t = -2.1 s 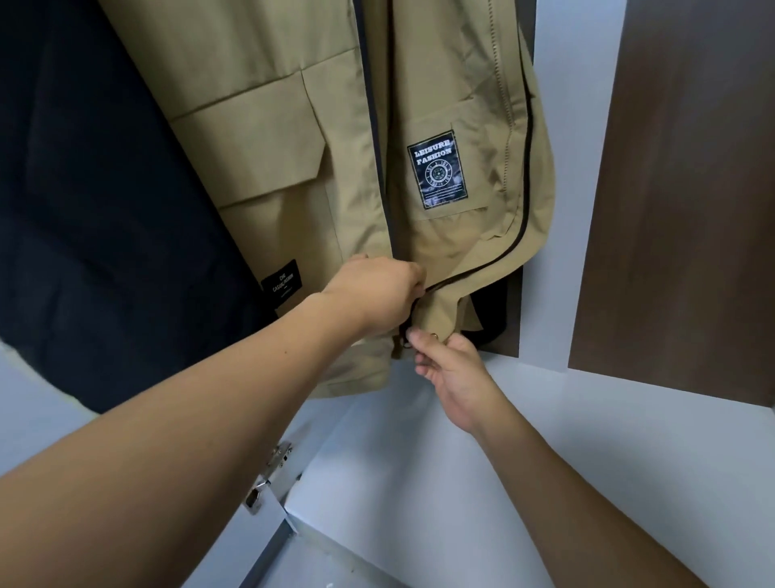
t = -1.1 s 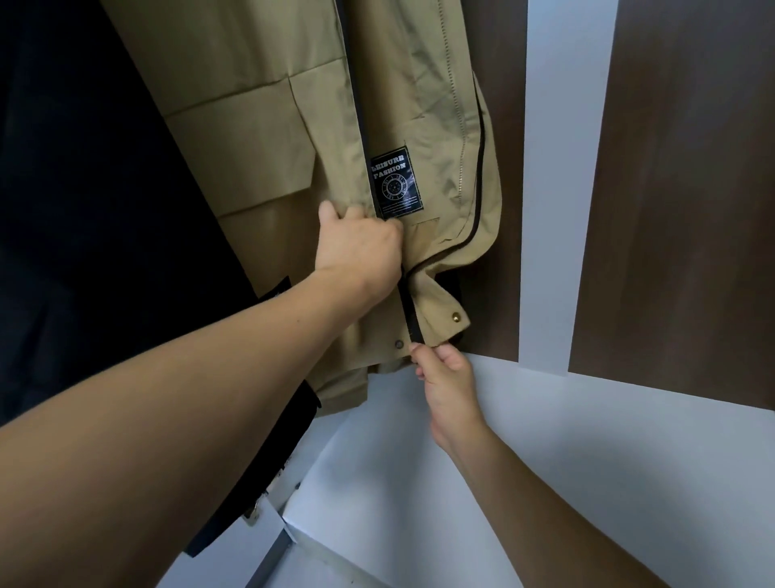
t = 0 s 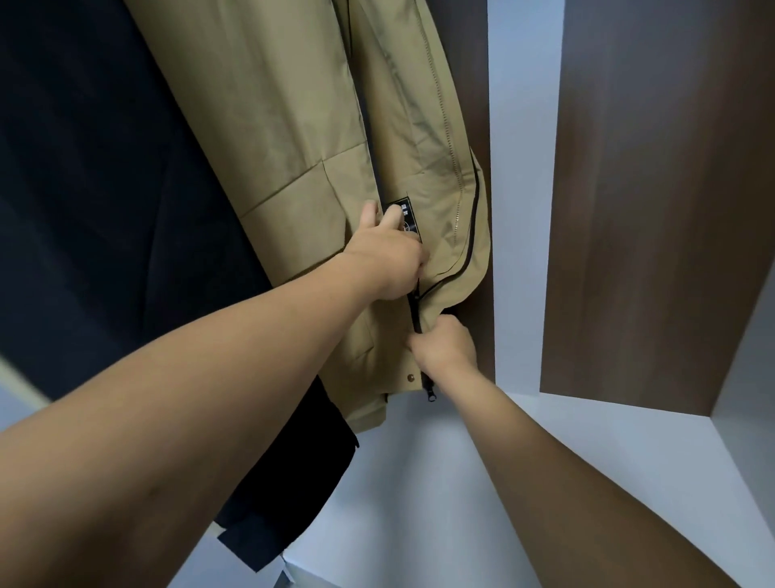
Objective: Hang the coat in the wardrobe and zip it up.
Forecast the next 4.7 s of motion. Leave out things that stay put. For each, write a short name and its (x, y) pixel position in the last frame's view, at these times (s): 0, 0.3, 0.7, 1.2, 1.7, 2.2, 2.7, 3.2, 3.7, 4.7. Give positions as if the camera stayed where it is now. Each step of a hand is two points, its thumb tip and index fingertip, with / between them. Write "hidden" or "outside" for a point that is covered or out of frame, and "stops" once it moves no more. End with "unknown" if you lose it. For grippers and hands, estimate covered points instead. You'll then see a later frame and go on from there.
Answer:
tan and black jacket: (321, 164) (319, 172) (308, 143) (294, 129) (300, 118) (286, 115) (316, 156) (300, 148) (305, 141) (270, 116)
left hand: (417, 261)/(415, 271) (389, 224)/(393, 220) (410, 194)/(408, 203) (387, 160)/(394, 162) (396, 155)/(405, 161) (380, 102)/(388, 102) (348, 9)/(364, 12) outside/(355, 6) outside outside
right hand: (410, 334)/(424, 341) (407, 342)/(419, 346) (392, 278)/(430, 254) (417, 262)/(430, 260) (406, 218)/(415, 225) (400, 232)/(415, 235) (390, 252)/(401, 254) (369, 100)/(377, 121) (344, 107)/(369, 108) (307, 47)/(316, 52)

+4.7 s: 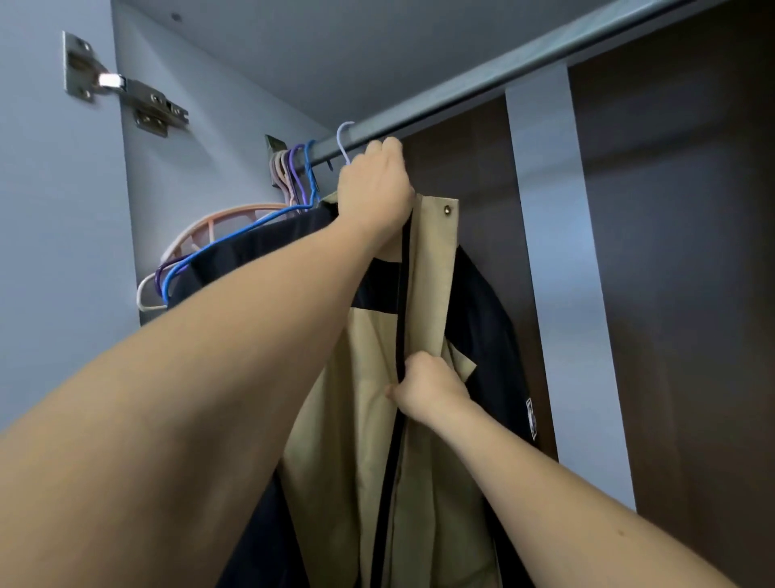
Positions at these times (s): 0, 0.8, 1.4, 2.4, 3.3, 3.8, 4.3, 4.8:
tan and black jacket: (363, 467) (344, 447) (344, 444) (339, 447) (335, 564) (351, 571) outside outside
left hand: (388, 172)/(391, 162) (388, 204)/(389, 186) (402, 205)/(386, 210) (395, 509)/(383, 468) outside outside outside outside
right hand: (395, 381)/(402, 382) (424, 229)/(423, 252) (403, 279)/(387, 250) (438, 443)/(439, 418) outside outside outside outside

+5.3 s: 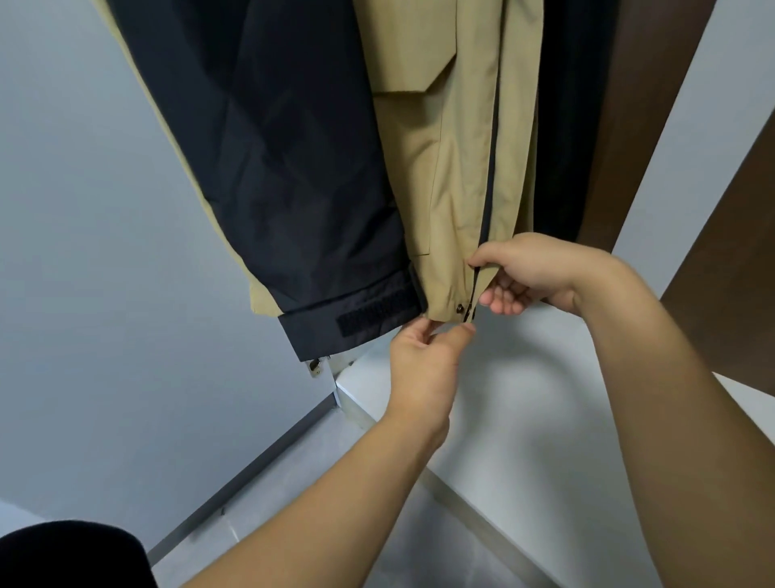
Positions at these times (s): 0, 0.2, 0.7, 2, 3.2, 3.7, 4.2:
tan and black jacket: (406, 85) (404, 95) (407, 114) (406, 117) (406, 116) outside hidden
left hand: (471, 324)/(470, 315) (480, 320)/(464, 324) (452, 307)/(457, 320) (459, 301)/(458, 293) (450, 285)/(448, 290) (462, 215)/(482, 243) unknown
right hand: (470, 263)/(481, 306) (473, 252)/(479, 295) (463, 217)/(480, 272) (454, 237)/(480, 253) (471, 203)/(486, 213) (552, 143)/(596, 102) unknown

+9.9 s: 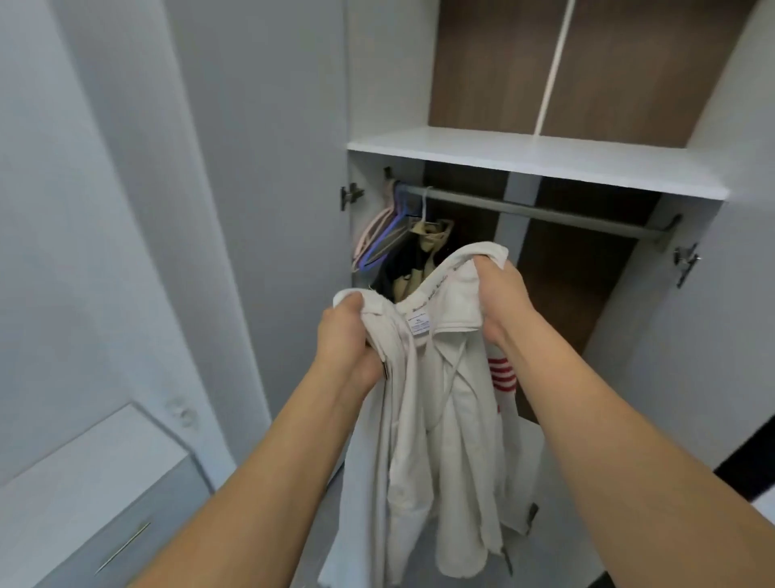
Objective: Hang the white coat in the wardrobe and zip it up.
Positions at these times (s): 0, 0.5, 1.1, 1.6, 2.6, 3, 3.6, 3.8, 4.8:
white hoodie with red stripes: (430, 418) (469, 335) (446, 277) (457, 288) (474, 297) (506, 313) (546, 365) (553, 362) (469, 303)
blue hanger: (387, 233) (387, 233) (387, 233) (402, 205) (459, 257) (504, 245) (531, 259) (542, 265) (505, 231)
left hand: (364, 301)/(372, 300) (437, 282)/(441, 281) (390, 234)/(385, 221) (394, 205)/(392, 216) (450, 244)/(435, 260) (459, 269)/(452, 257) (498, 366)/(477, 363) (488, 343)/(486, 354) (497, 199)/(498, 208)
right hand: (475, 259)/(468, 254) (496, 227)/(502, 232) (483, 211)/(478, 207) (490, 220)/(491, 219) (485, 225)/(482, 230) (523, 218)/(528, 226) (555, 228)/(558, 238) (566, 234)/(568, 245) (516, 222)/(518, 230)

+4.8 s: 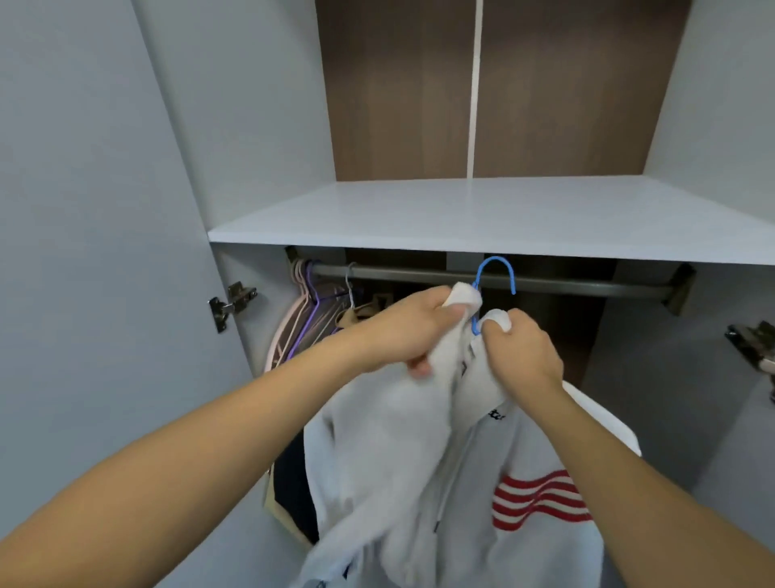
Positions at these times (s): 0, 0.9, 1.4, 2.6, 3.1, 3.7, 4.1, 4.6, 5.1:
white hoodie with red stripes: (448, 473) (435, 448) (390, 404) (373, 418) (371, 417) (368, 432) (369, 434) (374, 455) (381, 465)
blue hanger: (475, 333) (432, 336) (392, 279) (400, 297) (400, 297) hidden hidden hidden hidden
left hand: (461, 305)/(465, 319) (397, 321)/(396, 327) (385, 295)/(385, 296) (383, 396)/(385, 373) (399, 452)/(399, 429) (416, 520)/(413, 517) (413, 502)/(412, 504) (409, 529)/(409, 530) (421, 553)/(420, 550)
right hand: (491, 323)/(496, 333) (451, 323)/(461, 303) (421, 331)/(411, 320) (400, 393)/(409, 374) (404, 430)/(415, 408) (424, 487)/(422, 479) (415, 485)/(412, 484) (418, 513)/(417, 510) (430, 529)/(427, 531)

